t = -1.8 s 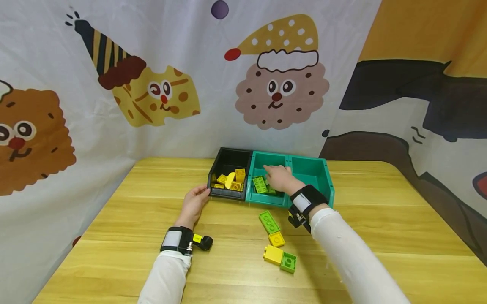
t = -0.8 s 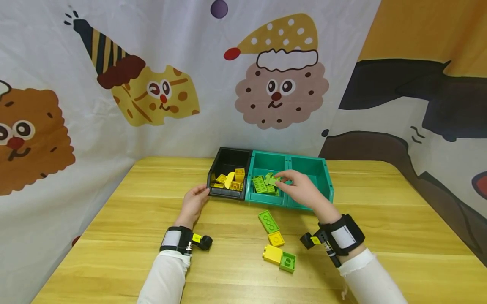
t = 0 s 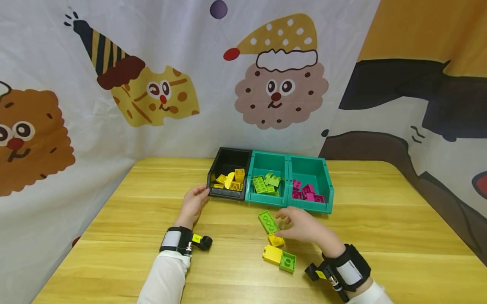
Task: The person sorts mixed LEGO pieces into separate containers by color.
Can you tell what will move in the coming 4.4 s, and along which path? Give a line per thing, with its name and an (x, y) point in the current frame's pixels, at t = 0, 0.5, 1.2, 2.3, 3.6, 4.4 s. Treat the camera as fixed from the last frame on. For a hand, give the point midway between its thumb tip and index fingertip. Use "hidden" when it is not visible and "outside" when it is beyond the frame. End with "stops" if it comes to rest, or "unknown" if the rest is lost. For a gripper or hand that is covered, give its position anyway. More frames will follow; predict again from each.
small yellow square brick: (276, 240) (275, 238) (275, 237) (273, 220) (233, 176) (236, 179)
right hand: (278, 229) (276, 238) (275, 241) (276, 222) (237, 175) (238, 185)

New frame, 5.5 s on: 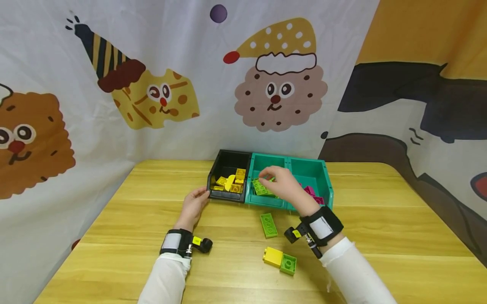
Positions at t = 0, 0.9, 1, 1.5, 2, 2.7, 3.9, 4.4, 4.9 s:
green square brick: (288, 265) (288, 265) (288, 265) (288, 265) (288, 265) (289, 256) (282, 193) (266, 173) (262, 173)
right hand: (260, 180) (277, 211) (277, 216) (283, 247) (287, 268) (290, 265) (282, 194) (265, 177) (263, 171)

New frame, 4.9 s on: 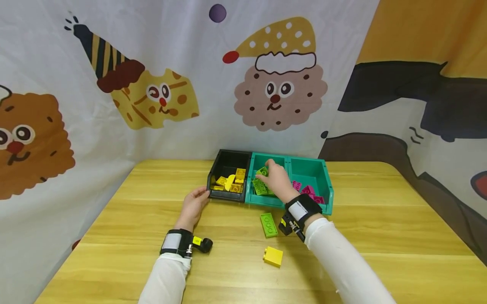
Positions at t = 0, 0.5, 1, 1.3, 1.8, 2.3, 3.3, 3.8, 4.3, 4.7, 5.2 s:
tall yellow brick: (273, 257) (273, 257) (273, 257) (273, 257) (273, 257) (273, 257) (272, 258) (270, 255) (264, 251) (256, 220) (245, 184)
right hand: (263, 171) (263, 176) (263, 176) (263, 176) (261, 190) (267, 216) (269, 270) (268, 264) (263, 254) (254, 224) (243, 186)

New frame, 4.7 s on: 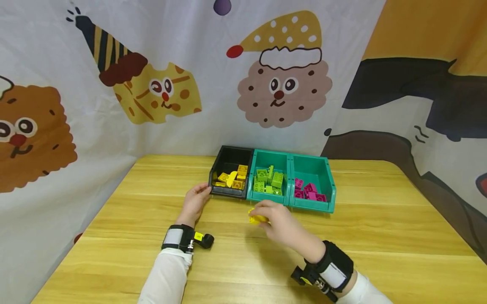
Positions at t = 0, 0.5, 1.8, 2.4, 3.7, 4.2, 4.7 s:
tall yellow brick: (258, 217) (248, 181) (237, 178) (238, 180) stops
right hand: (256, 221) (246, 183) (237, 176) (235, 183) (273, 196) (268, 216) (265, 220)

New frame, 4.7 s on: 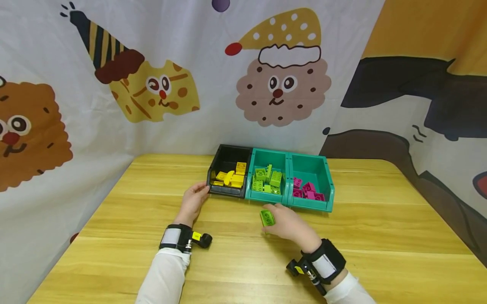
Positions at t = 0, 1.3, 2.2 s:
flat green rectangular brick: (268, 219) (266, 198) (269, 175)
right hand: (263, 220) (270, 201) (272, 189)

